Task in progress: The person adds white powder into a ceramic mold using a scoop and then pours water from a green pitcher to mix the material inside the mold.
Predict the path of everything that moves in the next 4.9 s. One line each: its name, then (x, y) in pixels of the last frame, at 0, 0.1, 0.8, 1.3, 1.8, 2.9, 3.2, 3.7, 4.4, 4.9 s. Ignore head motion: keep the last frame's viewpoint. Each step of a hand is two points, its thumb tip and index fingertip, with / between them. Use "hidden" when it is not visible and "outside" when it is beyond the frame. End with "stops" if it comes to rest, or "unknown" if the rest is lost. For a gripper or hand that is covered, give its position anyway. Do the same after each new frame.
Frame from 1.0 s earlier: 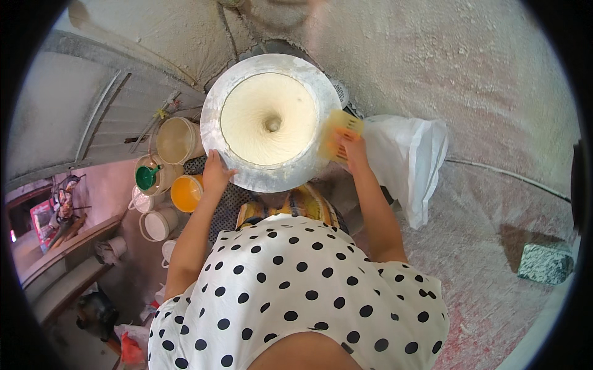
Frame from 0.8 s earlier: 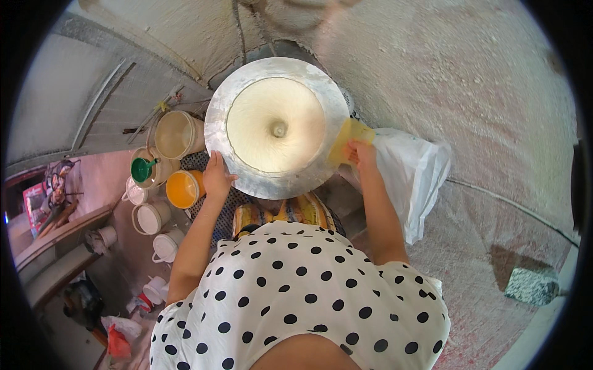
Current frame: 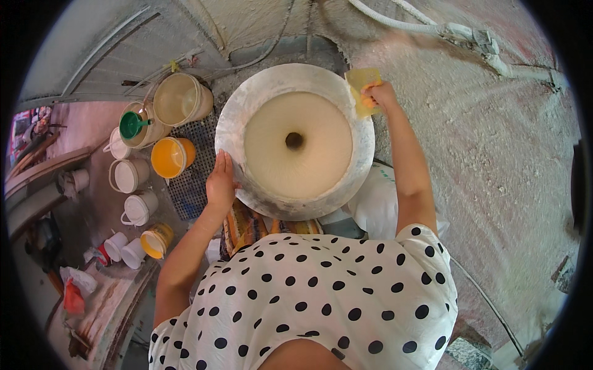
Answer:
yellow plastic scraper: (365, 92) (362, 88) (356, 80) (350, 73) (331, 133) (328, 199) (326, 196) (339, 154) (359, 159) (363, 121)
right hand: (364, 91)/(365, 89) (363, 88)/(363, 86) (354, 79)/(354, 77) (350, 75)/(348, 73) (334, 138)/(327, 131) (331, 210)/(327, 192) (341, 202)/(332, 184) (354, 167)/(345, 152) (360, 162)/(362, 145) (363, 118)/(362, 109)

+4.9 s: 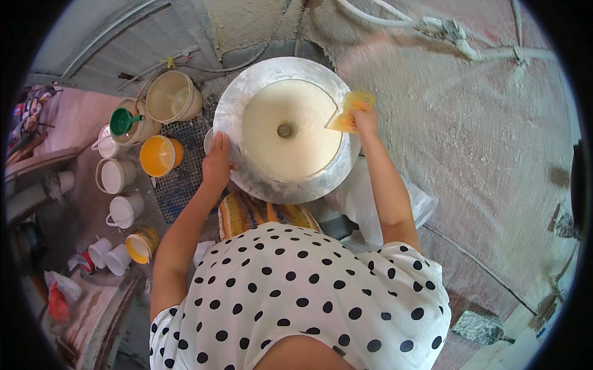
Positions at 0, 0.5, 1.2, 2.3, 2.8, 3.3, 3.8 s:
yellow plastic scraper: (351, 112) (343, 95) (332, 81) (306, 110) (322, 175) (311, 181) (299, 176)
left hand: (230, 164)/(224, 134) (231, 163)/(227, 133) (228, 165)/(226, 135) (232, 164)/(226, 134) (232, 159)/(225, 131) (186, 232)/(181, 224) (176, 235)/(173, 228)
right hand: (351, 109)/(350, 101) (345, 94)/(345, 88) (328, 82)/(324, 72) (316, 111)/(309, 105) (329, 177)/(323, 171) (311, 182)/(307, 176) (315, 179)/(302, 166)

